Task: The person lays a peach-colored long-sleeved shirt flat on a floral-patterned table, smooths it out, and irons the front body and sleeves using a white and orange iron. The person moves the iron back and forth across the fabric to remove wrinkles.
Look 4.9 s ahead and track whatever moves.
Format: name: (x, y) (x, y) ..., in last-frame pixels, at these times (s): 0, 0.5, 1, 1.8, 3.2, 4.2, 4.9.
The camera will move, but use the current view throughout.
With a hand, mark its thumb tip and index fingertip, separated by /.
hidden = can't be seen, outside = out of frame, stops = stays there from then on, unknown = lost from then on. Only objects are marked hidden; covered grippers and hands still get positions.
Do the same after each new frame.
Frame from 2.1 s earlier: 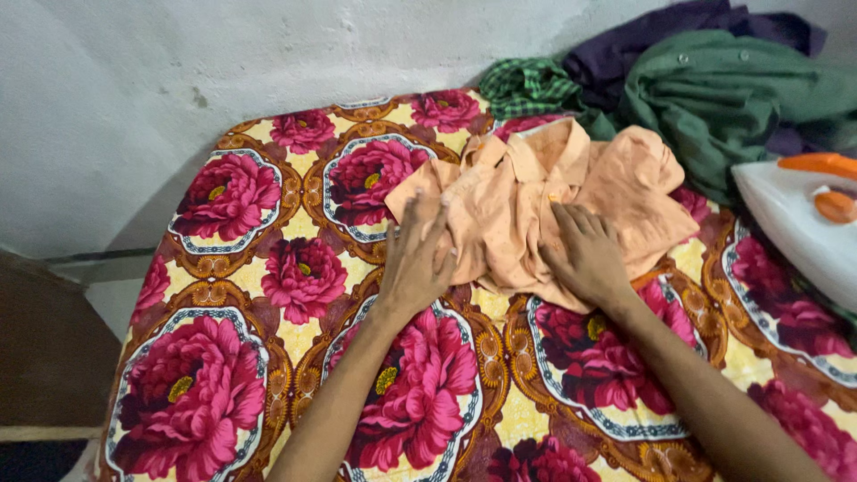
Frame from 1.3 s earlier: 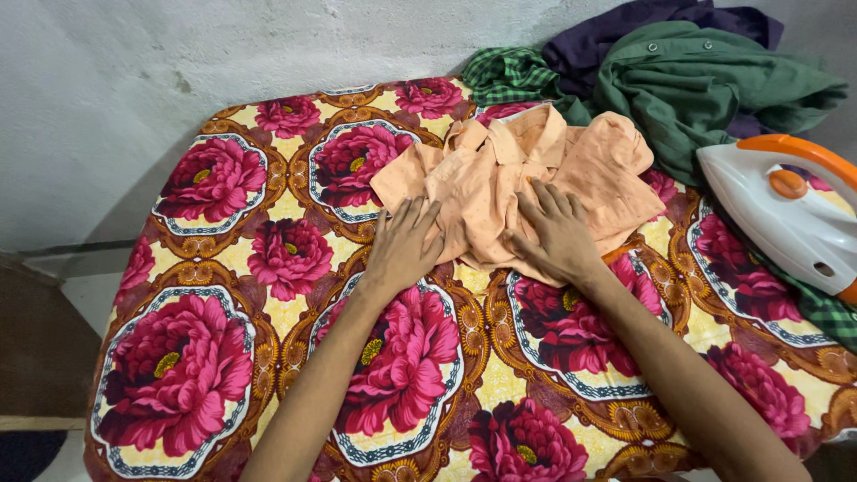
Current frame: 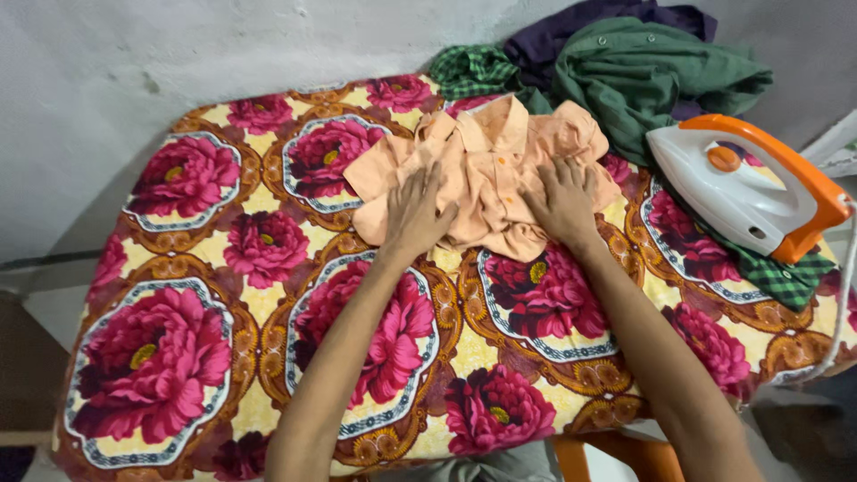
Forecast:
peach long-sleeved shirt: (487, 181) (481, 187) (479, 247) (483, 253) (485, 230) (447, 277) (420, 201)
left hand: (457, 203)/(434, 157) (437, 193)/(436, 164) (414, 278)/(393, 221) (403, 282)/(405, 247) (431, 209)/(421, 203) (339, 242)/(347, 216) (316, 118)/(314, 100)
right hand: (522, 193)/(540, 166) (563, 165)/(564, 160) (583, 235)/(581, 222) (591, 253)/(576, 236) (570, 201)/(575, 193) (542, 180)/(528, 168) (454, 84)/(454, 75)

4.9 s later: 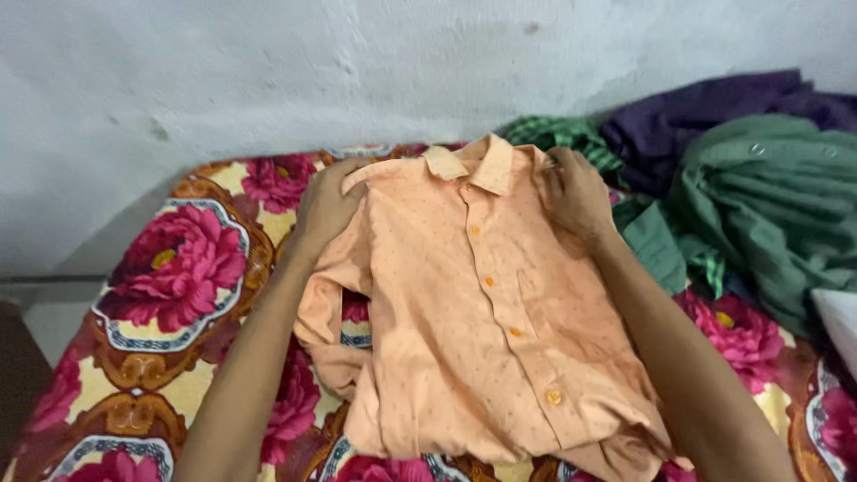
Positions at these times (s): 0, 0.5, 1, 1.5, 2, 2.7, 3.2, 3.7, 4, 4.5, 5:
peach long-sleeved shirt: (479, 305) (490, 299) (478, 316) (510, 387) (475, 332) (526, 336) (519, 437) (497, 446) (487, 420) outside outside
left hand: (364, 185)/(364, 161) (301, 283)/(308, 278) (365, 460)/(347, 430) (170, 461)/(194, 427) outside/(353, 467) (320, 401)/(326, 380) outside/(264, 481) outside outside outside outside
right hand: (551, 167)/(552, 155) (643, 266)/(655, 227) (678, 406)/(677, 371) (760, 379)/(755, 364) (655, 404)/(643, 393) (838, 424)/(802, 394) outside/(808, 472) outside/(743, 466) outside outside outside

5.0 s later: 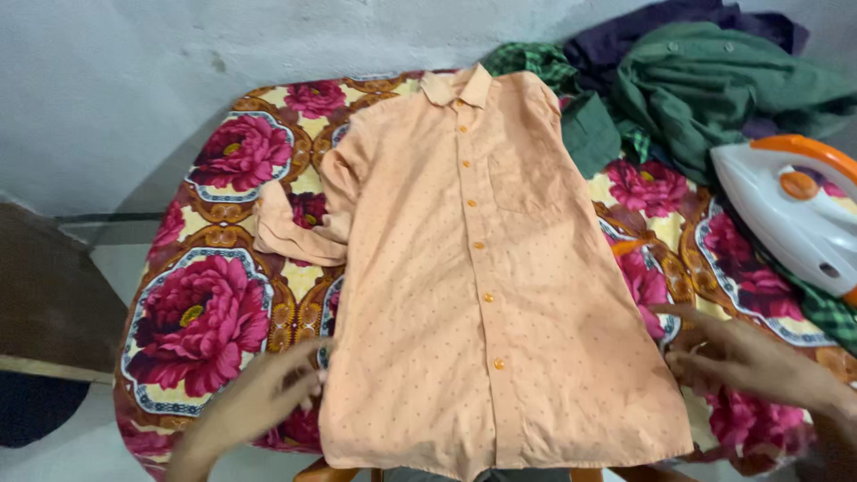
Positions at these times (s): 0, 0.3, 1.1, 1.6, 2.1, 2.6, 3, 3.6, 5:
peach long-sleeved shirt: (477, 265) (477, 261) (467, 222) (475, 228) (468, 228) (475, 238) (476, 234) (475, 232) (479, 188)
left hand: (323, 375)/(329, 341) (348, 245)/(330, 198) (354, 197)/(334, 162) (364, 205)/(355, 178) (363, 208)/(352, 180) (363, 205)/(352, 180) (362, 203)/(353, 178) (357, 191)/(346, 169) (377, 81)/(359, 48)
right hand: (670, 359)/(655, 315) (579, 234)/(585, 203) (544, 139)/(548, 135) (586, 69)/(602, 55) (577, 118)/(561, 86) (619, 119)/(615, 128) (661, 104)/(697, 71) (659, 117)/(670, 76) (520, 45)/(524, 33)

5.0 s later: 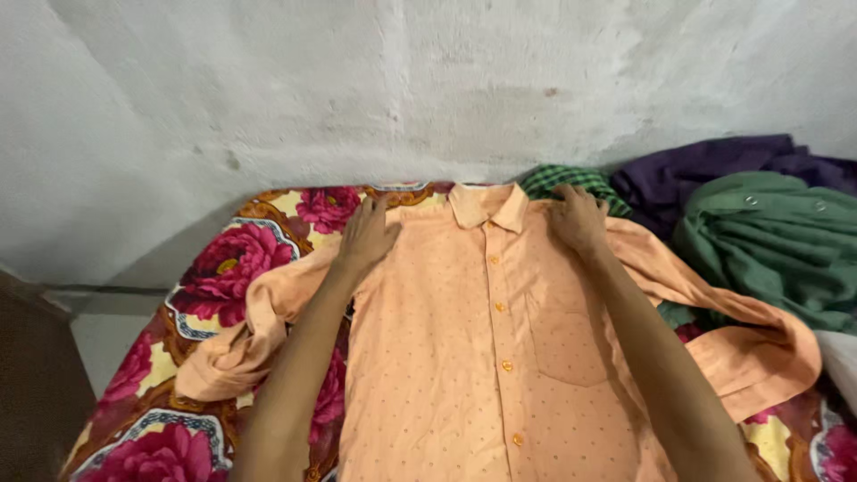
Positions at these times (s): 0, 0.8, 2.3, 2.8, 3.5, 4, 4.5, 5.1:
peach long-sleeved shirt: (502, 355) outside (528, 478) stops
white and orange iron: (841, 368) (841, 368) (841, 368) (841, 368) outside (625, 349) (591, 364) (586, 375)
left hand: (397, 224)/(382, 190) outside outside outside outside/(610, 431) outside/(625, 435) outside/(538, 440) outside/(536, 445)
right hand: (554, 204)/(558, 191) outside outside outside outside outside outside outside

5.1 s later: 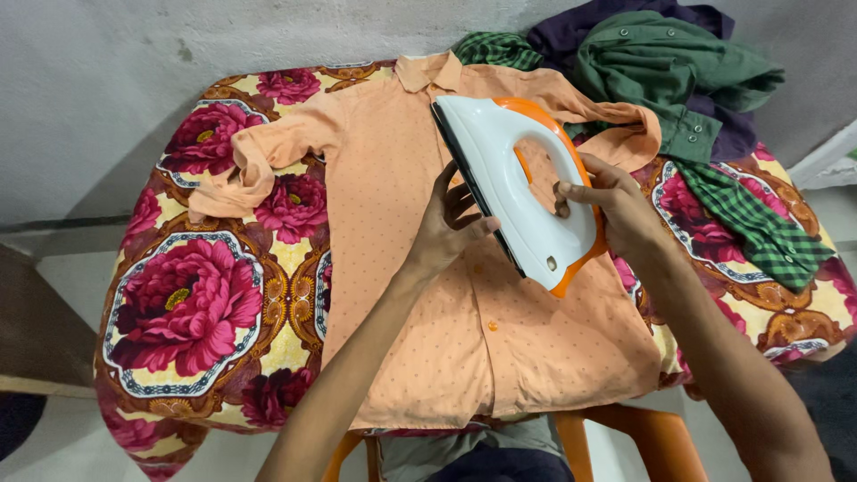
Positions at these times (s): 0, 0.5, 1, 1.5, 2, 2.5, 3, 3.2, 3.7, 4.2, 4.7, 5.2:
white and orange iron: (520, 190) (529, 192) (518, 178) (491, 126) (522, 173) (499, 116) (512, 155) (511, 162) (485, 117) (530, 181) (505, 113) (535, 193)
left hand: (496, 225)/(460, 160) (495, 227)/(462, 164) (459, 190)/(431, 146) (472, 217)/(455, 178) stops
right hand: (566, 194)/(552, 161) (564, 186)/(560, 162) (523, 162)/(525, 118) (497, 109)/(490, 70) (525, 164)/(523, 115) (503, 104)/(500, 58) (519, 145)/(508, 90) (515, 154)/(501, 96) (487, 104)/(482, 51) (539, 169)/(523, 114) (510, 101)/(503, 53) (544, 184)/(527, 125)

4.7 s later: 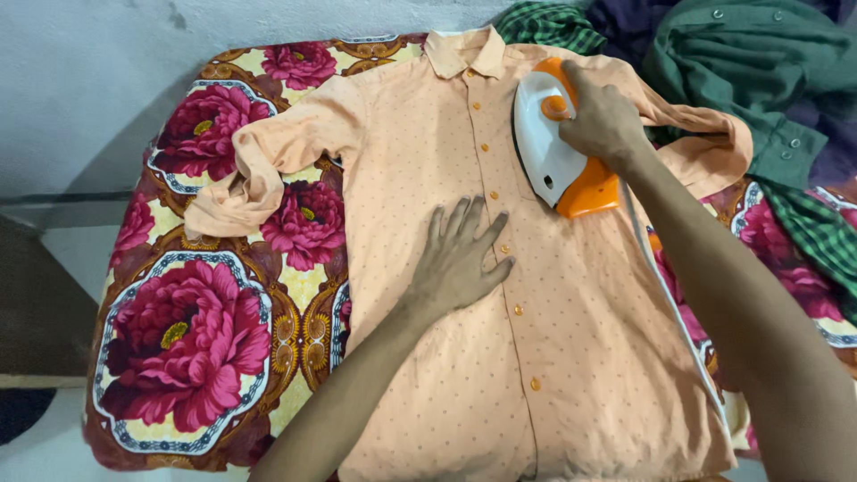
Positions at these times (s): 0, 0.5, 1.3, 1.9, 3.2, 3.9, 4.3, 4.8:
white and orange iron: (562, 138) (602, 256) (529, 129) (626, 321) (612, 349) (684, 432) (614, 268) (673, 333)
left hand: (509, 262)/(500, 212) (509, 266)/(498, 216) (507, 266)/(495, 214) (503, 257)/(491, 211) (559, 468)/(539, 375) (585, 454)/(563, 366) (570, 414)/(551, 348) (583, 400)/(574, 326)
right hand: (569, 123)/(567, 63) (615, 246)/(599, 170) (536, 114)/(533, 52) (627, 308)/(608, 227) (606, 332)/(616, 245) (676, 411)/(681, 310) (603, 240)/(603, 167) (666, 311)/(654, 237)

